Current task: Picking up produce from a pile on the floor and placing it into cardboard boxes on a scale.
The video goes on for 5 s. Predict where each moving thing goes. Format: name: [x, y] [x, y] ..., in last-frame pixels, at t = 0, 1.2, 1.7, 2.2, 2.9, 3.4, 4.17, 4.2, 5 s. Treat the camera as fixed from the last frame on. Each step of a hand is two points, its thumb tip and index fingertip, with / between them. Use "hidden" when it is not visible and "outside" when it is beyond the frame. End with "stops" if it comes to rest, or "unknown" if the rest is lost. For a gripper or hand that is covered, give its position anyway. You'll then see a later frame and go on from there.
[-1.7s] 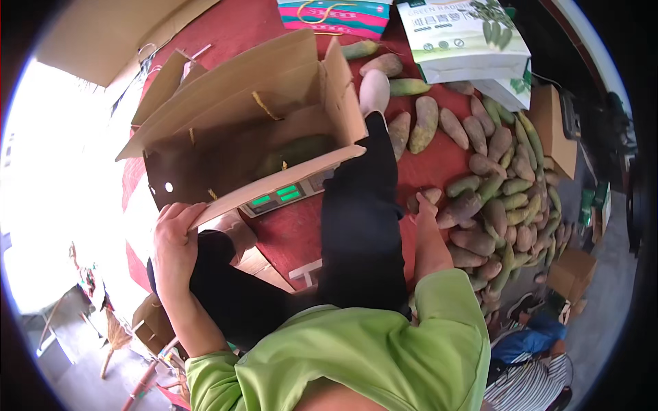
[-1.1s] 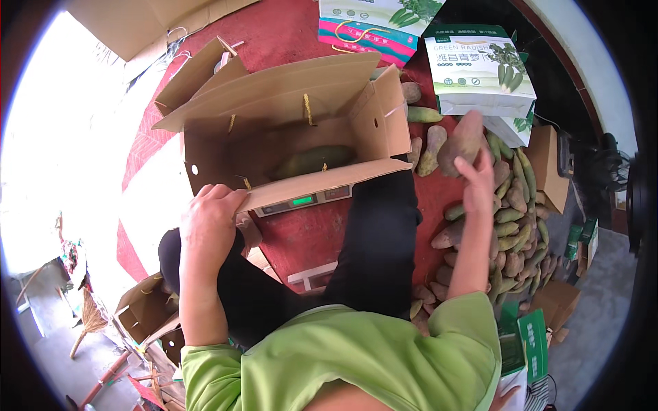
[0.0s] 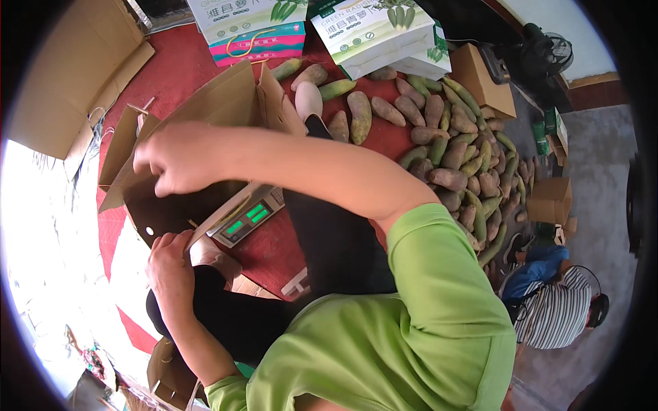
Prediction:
thick brown-green radish: [338, 127] [338, 127] [348, 133] [285, 45] [261, 104] [253, 129] stops
left hand: [185, 247]/[188, 233] [182, 256]/[183, 234] [184, 253]/[186, 232] [183, 245]/[188, 231] [184, 242]/[185, 232] [178, 236]/[180, 225] [172, 234]/[168, 232] stops
right hand: [163, 192]/[145, 170] [332, 139]/[349, 140] [352, 143]/[354, 147] [308, 87]/[306, 20] [205, 169]/[182, 145] [338, 132]/[339, 119] [354, 227]/[354, 221] [355, 226]/[355, 220] [391, 205]/[390, 194]

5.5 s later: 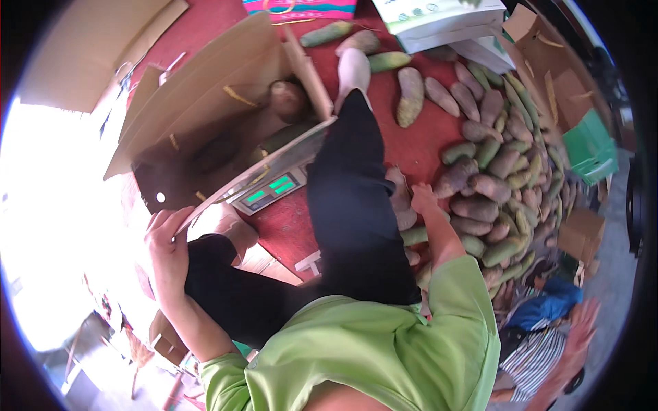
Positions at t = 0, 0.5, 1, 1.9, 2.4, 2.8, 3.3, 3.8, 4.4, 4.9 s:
open cardboard radish box with yellow handles: [226, 128] [216, 136] [209, 145] [221, 138] [220, 131] [221, 134] [210, 144] [200, 145] [202, 148] [219, 124]
long olive-green radish with root: [427, 188] [442, 189] [483, 97] [255, 143] stops
large brownish radish: [400, 197] [400, 197] [400, 197] [400, 197] [397, 185] [407, 166] [424, 130] [237, 52] [212, 158] [212, 158]
right hand: [416, 197]/[413, 190] [436, 195]/[437, 192] [550, 134]/[539, 123] [423, 108]/[425, 102] [389, 193]/[409, 173] [389, 190]/[409, 174] [412, 139]/[431, 113] [201, 107]/outside [206, 99]/[215, 78] [412, 169]/[414, 162]

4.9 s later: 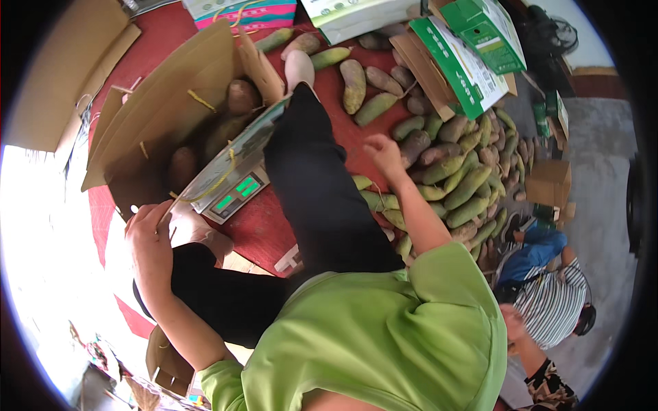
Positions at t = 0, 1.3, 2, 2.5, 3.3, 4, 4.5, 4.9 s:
open cardboard radish box with yellow handles: [185, 123] [174, 139] [167, 149] [174, 137] [192, 130] [186, 125] stops
smooth green radish: [378, 201] hidden [298, 17] [221, 113] stops
left hand: [165, 217]/[168, 204] [167, 223]/[171, 205] [171, 221]/[175, 206] [164, 218]/[170, 200] [154, 217]/[153, 200] [170, 221]/[165, 205] [165, 223]/[161, 207] [172, 228]/[168, 208]
right hand: [366, 147]/[366, 141] [375, 181]/[376, 170] [309, 48]/outside [301, 67]/[299, 40] [352, 205]/[353, 195] [351, 200]/[350, 199] [351, 174]/[351, 171] [383, 153]/[389, 147]

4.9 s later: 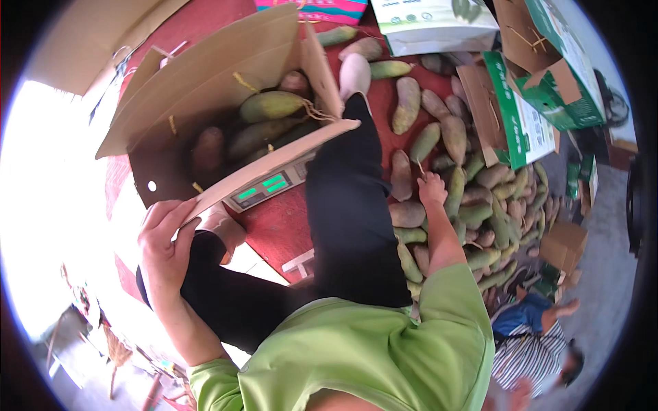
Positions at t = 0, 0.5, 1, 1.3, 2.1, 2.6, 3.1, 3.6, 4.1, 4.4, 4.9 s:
open cardboard radish box with yellow handles: [226, 113] [216, 126] [197, 141] [188, 153] [197, 170] [196, 179] [198, 174] [199, 169] [198, 137] [199, 127] [138, 188]
yellow-green radish with long root: [429, 197] [440, 190] [453, 64] [189, 109] [164, 174] stops
left hand: [191, 224]/[191, 203] [194, 219]/[193, 202] [194, 210]/[190, 196] [190, 212]/[186, 198] [187, 203]/[180, 187] [182, 205]/[167, 189] [185, 205]/[169, 187] [188, 202]/[172, 184] [192, 204]/[188, 194] [191, 204]/[194, 200] [135, 245]/[135, 245]
right hand: [419, 181]/[426, 176] [456, 180]/[452, 177] [586, 84]/[539, 36] outside outside [374, 14]/[374, 9] [363, 17]/[362, 11] [357, 15]/[356, 8] outside [274, 13]/[268, 5] [124, 61]/[125, 51]

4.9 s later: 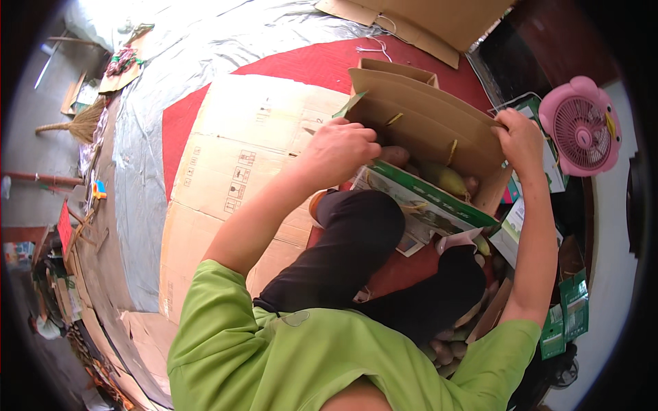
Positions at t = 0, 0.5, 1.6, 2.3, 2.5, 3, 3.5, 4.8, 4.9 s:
open cardboard radish box with yellow handles: [427, 159] [255, 142] hidden hidden hidden hidden hidden hidden hidden
green and white cardboard radish box: [574, 288] [574, 288] [574, 288] [574, 288] [574, 288] [571, 293] [585, 300] [522, 184] [504, 179]
left hand: [364, 158]/[364, 158] [194, 185]/[192, 185] [196, 194]/[197, 192] [436, 227]/[437, 225] [427, 222]/[428, 221] [418, 222]/[419, 220] [421, 224]/[422, 221] [447, 217]/[457, 185] [435, 185]/[441, 178]
right hand: [496, 128]/[500, 126] [328, 96]/[331, 89] [253, 171]/[258, 167] [525, 273]/[523, 273] [551, 287]/[552, 290] [562, 278]/[561, 281] [592, 317]/[590, 319] [604, 171]/[607, 171] [589, 178]/[588, 183]

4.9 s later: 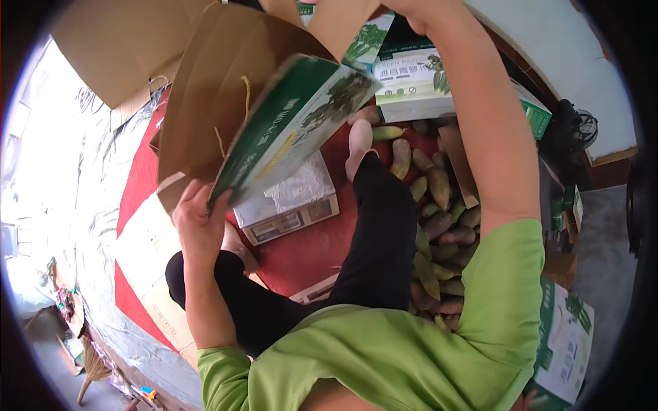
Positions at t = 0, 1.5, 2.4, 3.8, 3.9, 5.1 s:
green and white cardboard radish box: [265, 113] [316, 156] [295, 156] [320, 159] [321, 160] [298, 154]
long dusty green radish: hidden [454, 244] [432, 158] hidden hidden hidden
pinkish-brown radish: hidden [439, 281] [439, 281] [433, 281] [432, 281] [445, 162]
left hand: [224, 196]/[220, 187] [245, 205]/[252, 192] [251, 208]/[262, 194] [240, 198]/[246, 188] [240, 198]/[245, 188] [257, 208]/[265, 197]
right hand: outside [422, 246]/[427, 239] [442, 185]/[455, 162] [435, 280]/[446, 277] [432, 284]/[443, 281] [430, 183]/[448, 155]

